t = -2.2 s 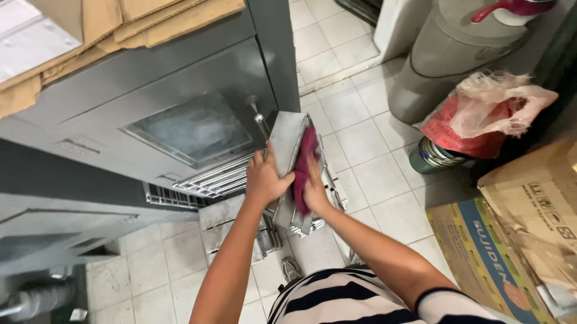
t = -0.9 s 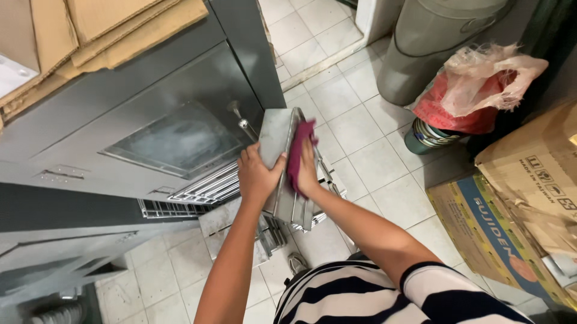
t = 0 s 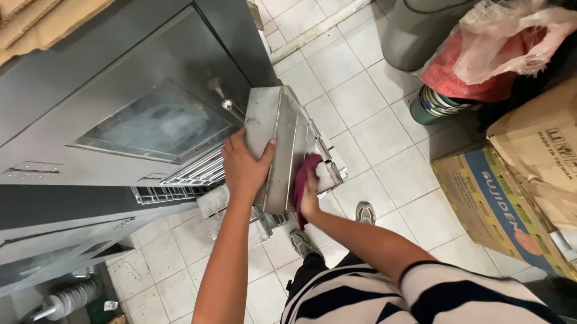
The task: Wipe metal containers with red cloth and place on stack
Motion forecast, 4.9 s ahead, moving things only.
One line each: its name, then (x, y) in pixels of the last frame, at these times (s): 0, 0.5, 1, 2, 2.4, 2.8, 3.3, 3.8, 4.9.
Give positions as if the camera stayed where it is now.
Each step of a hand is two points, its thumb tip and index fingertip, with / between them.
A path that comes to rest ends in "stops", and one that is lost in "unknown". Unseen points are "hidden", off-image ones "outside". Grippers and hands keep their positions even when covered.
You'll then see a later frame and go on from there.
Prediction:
dark red cloth: (305, 184) (301, 177) (294, 179) (290, 157) (290, 151) (293, 140) (294, 134) (292, 125) (283, 116)
right hand: (309, 180)/(312, 164) (300, 179)/(302, 163) (287, 196)/(293, 172) (282, 167)/(290, 144) (282, 157)/(291, 137) (285, 139)/(295, 121) (286, 129)/(295, 113) (288, 127)/(290, 107) (281, 127)/(282, 105)

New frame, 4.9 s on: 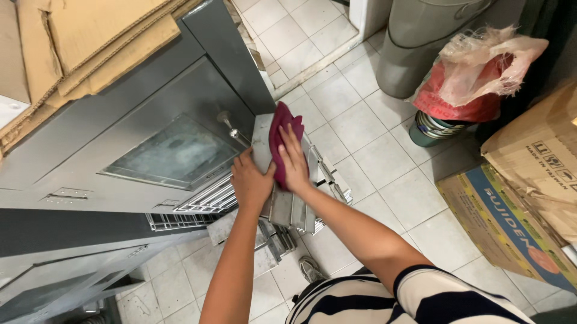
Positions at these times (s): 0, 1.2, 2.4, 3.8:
dark red cloth: (283, 141) (293, 171) (307, 190) (349, 163)
metal multi-loaf pan: (282, 173) (279, 168) (284, 169) (301, 177)
left hand: (276, 169)/(252, 156) (279, 163)/(253, 156) (278, 165)/(253, 157) (276, 235)/(243, 190)
right hand: (281, 151)/(281, 132) (287, 181)/(291, 162) (304, 194)/(306, 179) (355, 143)/(343, 150)

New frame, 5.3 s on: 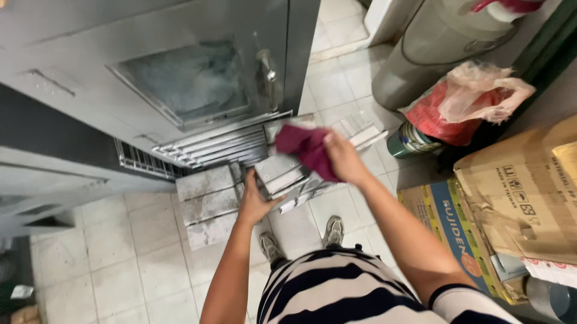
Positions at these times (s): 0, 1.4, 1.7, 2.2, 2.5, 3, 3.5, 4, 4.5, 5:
dark red cloth: (307, 148) (325, 138) (320, 141) (303, 149) (361, 122) (322, 138) (374, 124) (373, 139) (372, 136) (415, 136)
metal multi-loaf pan: (317, 164) (315, 160) (317, 159) (317, 158) (315, 158) (317, 155) (312, 155) (319, 156) (312, 151) (332, 145)
left hand: (286, 202)/(256, 174) (287, 198)/(254, 167) (285, 194)/(253, 165) (285, 197)/(254, 165) (285, 195)/(256, 164) (281, 190)/(252, 162) (281, 191)/(251, 163) (276, 197)/(279, 162) (274, 190)/(248, 151) (276, 183)/(259, 143)
right hand: (327, 138)/(320, 135) (322, 144)/(332, 124) (305, 159)/(320, 129) (285, 163)/(286, 153) (366, 118)/(362, 105) (315, 160)/(311, 148) (382, 120)/(382, 111) (386, 128)/(382, 127) (385, 127)/(383, 124) (436, 141)/(437, 130)

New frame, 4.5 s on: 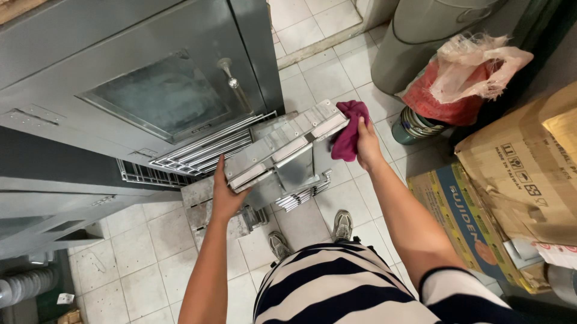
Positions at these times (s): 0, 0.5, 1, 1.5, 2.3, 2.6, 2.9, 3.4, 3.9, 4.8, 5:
dark red cloth: (350, 129) (379, 126) (278, 114) (240, 156) (351, 84) (289, 125) (259, 140) (256, 139) (302, 113) (273, 129) (242, 146)
metal multi-loaf pan: (287, 151) (298, 144) (291, 139) (285, 148) (274, 149) (275, 150) (277, 150) (274, 146) (275, 151) (278, 148) (280, 146)
left hand: (252, 192)/(222, 158) (253, 186)/(231, 149) (261, 201)/(236, 176) (276, 210)/(250, 183) (254, 179)/(219, 148) (257, 180)/(222, 151) (252, 179)/(221, 148) (253, 182)/(217, 148) (254, 179)/(220, 151) (254, 178)/(221, 151) (249, 180)/(228, 157)
right hand: (360, 119)/(361, 115) (398, 130)/(403, 117) (288, 131)/(289, 113) (244, 181)/(243, 164) (332, 117)/(323, 103) (275, 149)/(273, 142) (245, 158)/(246, 140) (225, 175)/(237, 139) (300, 124)/(303, 105) (255, 153)/(258, 139) (232, 171)/(228, 151)

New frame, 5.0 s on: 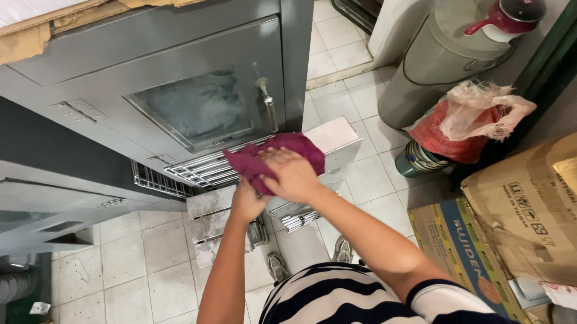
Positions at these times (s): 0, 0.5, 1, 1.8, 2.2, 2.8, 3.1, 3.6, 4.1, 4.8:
dark red cloth: (275, 160) (331, 135) (335, 133) (358, 155) (392, 199) (368, 213) (367, 204) (348, 211) (327, 174) (308, 180)
metal multi-loaf pan: (305, 165) (302, 166) (301, 168) (306, 161) (321, 176) (310, 170) (309, 163) (306, 164) (293, 168) (287, 166)
left hand: (272, 194)/(253, 170) (278, 191)/(247, 164) (276, 190)/(245, 163) (274, 185)/(245, 155) (276, 184)/(273, 139) (282, 159)/(290, 125) (271, 140)/(254, 120) (299, 168)/(281, 147) (285, 172)/(275, 150) (283, 166)/(270, 150)
right hand: (263, 184)/(260, 164) (319, 151)/(322, 134) (318, 150)/(320, 135) (364, 153)/(359, 160) (398, 181)/(388, 187) (381, 199)/(374, 210) (377, 193)/(372, 203) (352, 198)/(345, 208) (321, 183)/(319, 182) (309, 185)/(305, 178)

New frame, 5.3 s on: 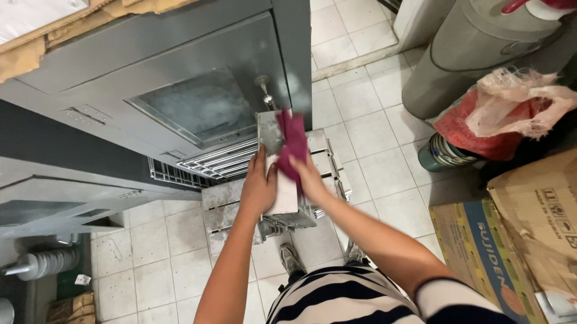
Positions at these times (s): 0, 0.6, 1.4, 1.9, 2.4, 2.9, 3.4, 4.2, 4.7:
dark red cloth: (292, 147) (284, 138) (291, 173) (300, 166) (302, 179) (317, 188) (299, 150) (299, 161) (291, 138)
metal multi-loaf pan: (282, 168) (274, 170) (275, 169) (275, 172) (277, 169) (273, 170) stops
left hand: (274, 169)/(264, 150) (266, 170)/(256, 153) (266, 173)/(255, 153) (264, 174)/(254, 155) (266, 171)/(255, 152) (260, 172)/(249, 152) (259, 172)/(250, 154) (259, 174)/(249, 156) (266, 174)/(254, 155)
right hand: (282, 158)/(290, 143) (272, 157)/(282, 138) (290, 194)/(294, 182) (295, 174)/(299, 168) (299, 184)/(303, 176) (311, 203)/(311, 210) (289, 146)/(293, 145) (288, 160)/(292, 160) (289, 141)/(288, 142)

